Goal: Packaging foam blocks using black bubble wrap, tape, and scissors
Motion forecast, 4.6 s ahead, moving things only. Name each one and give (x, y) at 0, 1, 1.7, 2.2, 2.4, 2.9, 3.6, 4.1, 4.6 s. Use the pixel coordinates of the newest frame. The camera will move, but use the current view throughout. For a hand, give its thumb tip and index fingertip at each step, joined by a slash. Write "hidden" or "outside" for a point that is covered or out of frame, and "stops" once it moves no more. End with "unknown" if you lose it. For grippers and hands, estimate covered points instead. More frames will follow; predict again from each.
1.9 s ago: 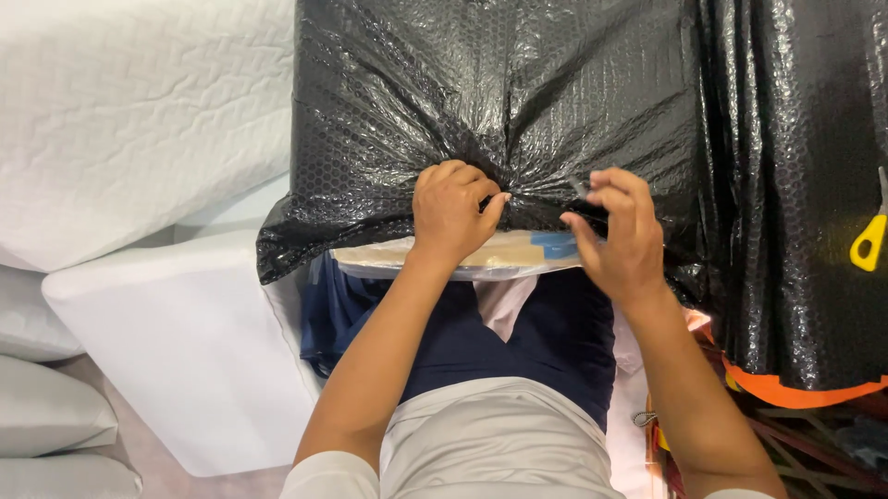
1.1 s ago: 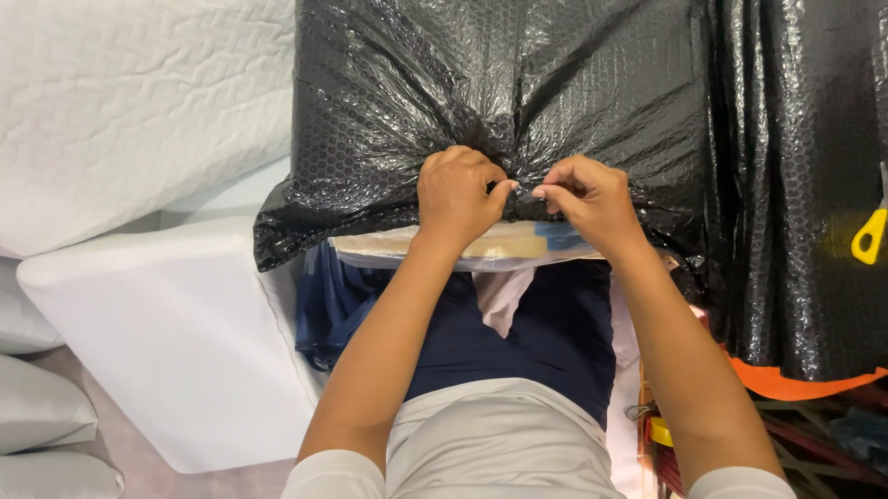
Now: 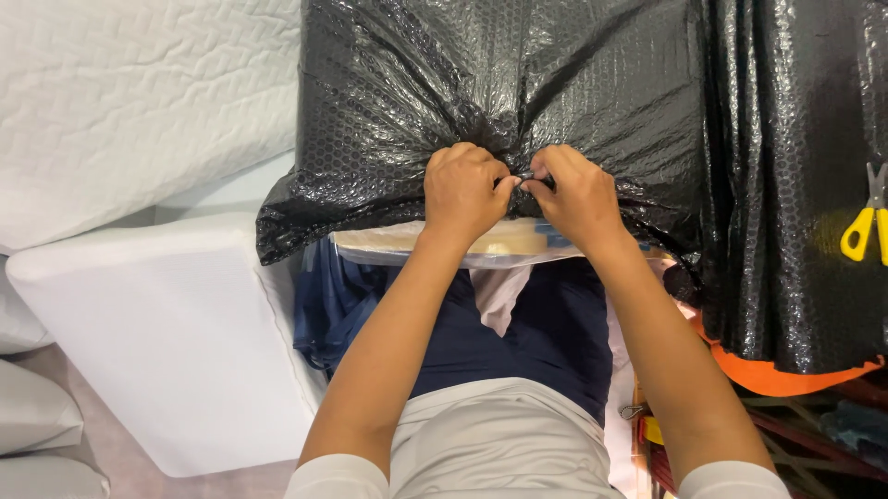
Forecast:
black bubble-wrapped package: (499, 100) (503, 87) (505, 82) (498, 78) (496, 77) (514, 69) stops
yellow-handled scissors: (874, 212) (874, 212) (874, 212) (874, 212) (874, 212) (874, 212) (858, 256) (874, 318) outside
left hand: (509, 179)/(505, 176) (515, 179)/(511, 162) (537, 192)/(537, 170) (524, 221)/(542, 177) (593, 241)/(595, 184) (666, 235)/(659, 188) outside outside outside
right hand: (532, 185)/(536, 170) (545, 163)/(565, 148) (700, 234)/(709, 225) (676, 232)/(684, 231) (696, 224)/(673, 227) (800, 267)/(816, 257) (854, 261)/outside (860, 333)/outside outside

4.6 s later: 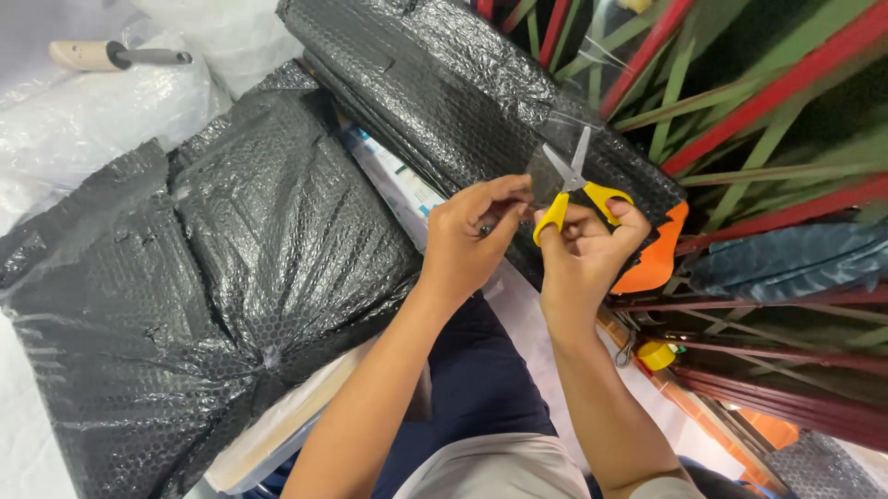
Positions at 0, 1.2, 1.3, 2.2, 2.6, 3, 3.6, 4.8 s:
yellow-handled scissors: (576, 191) (571, 219) (571, 230) (537, 190) (529, 203) (535, 214) (555, 258) (528, 232)
strip of clear tape: (547, 169) (529, 184) (519, 180) (514, 175) (509, 186) (511, 197) (487, 196) (491, 192)
left hand: (521, 204)/(525, 179) (507, 212)/(504, 196) (504, 211)/(500, 197) (496, 205)/(497, 189) (494, 215)/(496, 203) (494, 229)/(497, 212) (473, 211)/(476, 208) (477, 209)/(480, 207)
right hand: (541, 212)/(610, 203) (548, 245)/(596, 225) (559, 259)/(595, 233) (501, 211)/(564, 180) (505, 214)/(556, 199) (509, 226)/(560, 213) (560, 288)/(573, 265) (552, 246)/(562, 243)

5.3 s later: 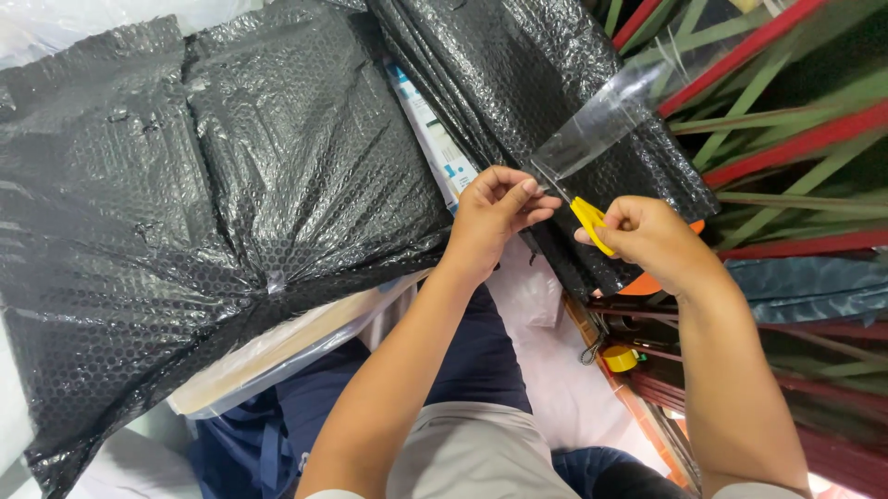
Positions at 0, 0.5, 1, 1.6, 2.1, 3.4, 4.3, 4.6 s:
yellow-handled scissors: (579, 209) (590, 173) (616, 143) stops
strip of clear tape: (541, 175) (497, 258) (374, 282) (368, 326) (372, 321) (351, 325) (360, 324) (375, 324)
left hand: (532, 181)/(532, 181) (490, 255)/(487, 250) (367, 283)/(351, 266) (365, 329)/(342, 302) (361, 325)/(339, 309) (345, 331)/(328, 315) (357, 332)/(349, 321) (368, 332)/(362, 324)
right hand: (591, 230)/(599, 237) (597, 205)/(624, 189) (558, 182)/(567, 165) (371, 331)/(370, 334) (385, 324)/(390, 325) (364, 336)/(363, 325) (372, 328)/(369, 324) (384, 328)/(378, 323)

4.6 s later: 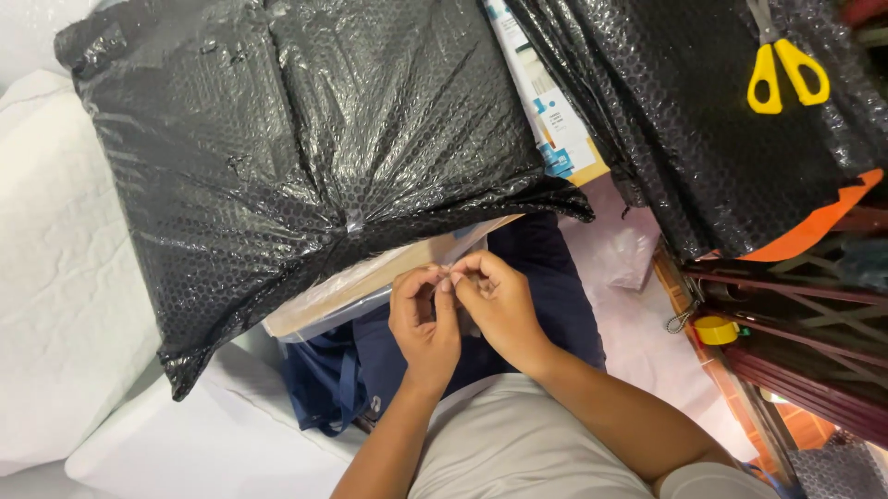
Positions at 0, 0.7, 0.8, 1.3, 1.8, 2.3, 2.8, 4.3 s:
black bubble-wrapped package: (308, 132) (308, 132) (308, 132) (308, 132) (308, 132) (326, 105) (327, 106) (321, 101)
strip of clear tape: (448, 273) (459, 260) (459, 259) (477, 256) (605, 233) (584, 149) (553, 125) (524, 132)
left hand: (440, 281)/(435, 271) (451, 258)/(450, 254) (452, 254)/(451, 252) (469, 261)/(464, 258) (507, 235)/(495, 204) (548, 184)/(524, 130) (543, 156)/(519, 130) (524, 142)/(525, 112)
right hand: (456, 277)/(450, 272) (470, 265)/(464, 264) (473, 265)/(466, 264) (488, 262)/(477, 258) (581, 244)/(607, 248) (568, 163)/(606, 144) (533, 132)/(565, 112) (522, 126)/(551, 111)

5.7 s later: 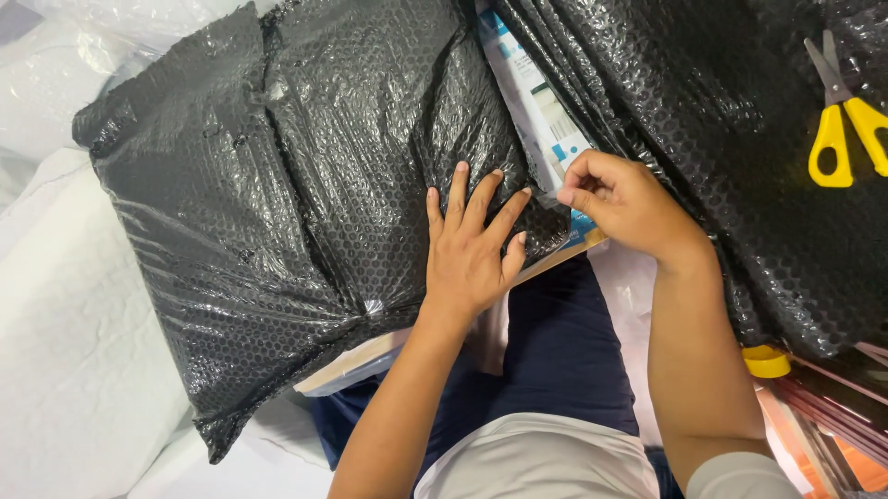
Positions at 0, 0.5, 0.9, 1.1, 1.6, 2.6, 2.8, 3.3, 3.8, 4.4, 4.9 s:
black bubble-wrapped package: (312, 187) (311, 183) (313, 193) (318, 190) (332, 190) (319, 197) stops
strip of clear tape: (549, 200) (536, 190) (541, 179) (539, 179) (556, 170) (543, 182) (540, 181) (546, 170) (535, 178) stops
left hand: (520, 231)/(528, 188) (522, 227)/(528, 188) (525, 244)/(536, 188) (524, 245)/(539, 189) (521, 243)/(531, 182) stops
right hand: (562, 191)/(567, 188) (542, 198)/(555, 179) (540, 178)/(569, 153) (536, 181)/(563, 152) (553, 172)/(566, 158) (545, 192)/(558, 177) (540, 190)/(563, 165) (543, 178)/(558, 154) (539, 171)/(539, 170) (533, 175)/(541, 163) (532, 171)/(533, 160)

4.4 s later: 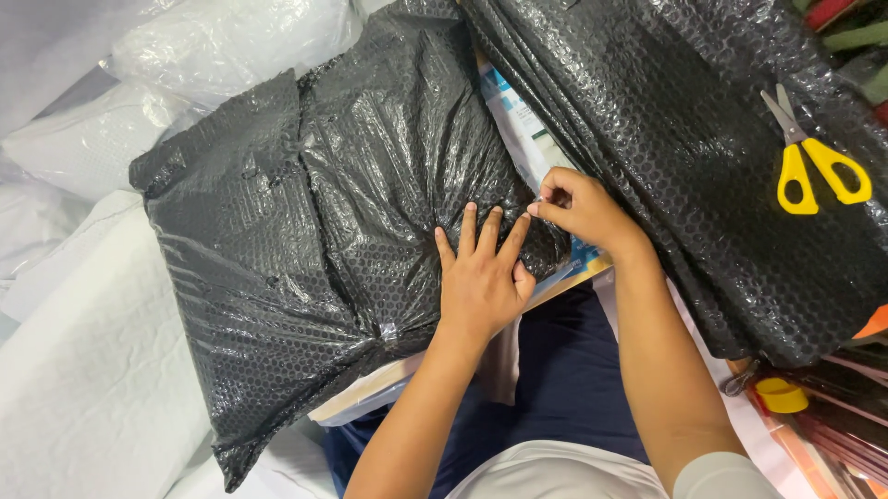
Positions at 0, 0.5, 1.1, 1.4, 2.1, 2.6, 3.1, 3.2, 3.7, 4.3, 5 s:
black bubble-wrapped package: (343, 225) (344, 226) (340, 228) (340, 225) (342, 226) (345, 233) (333, 236) (328, 243) (323, 249) (323, 252) (319, 242)
strip of clear tape: (533, 207) (535, 208) (533, 206) (536, 203) (534, 209) (556, 212) hidden hidden hidden hidden hidden
left hand: (518, 270)/(527, 214) (519, 269)/(529, 214) (519, 270)/(526, 215) (520, 272)/(527, 215) (521, 272)/(527, 215) (523, 275)/(530, 218) (525, 279)/(531, 226) (523, 279)/(530, 229) (438, 302)/(442, 262) (344, 351)/(326, 310) (347, 301)/(330, 259)
right hand: (534, 209)/(542, 199) (533, 206)/(534, 197) (531, 201)/(533, 193) (534, 195)/(538, 188) (532, 200)/(538, 193) (560, 193)/(559, 194) (539, 264)/(540, 222) (539, 280)/(539, 225) (520, 286)/(530, 220) (427, 317)/(411, 281) (407, 331)/(399, 287)

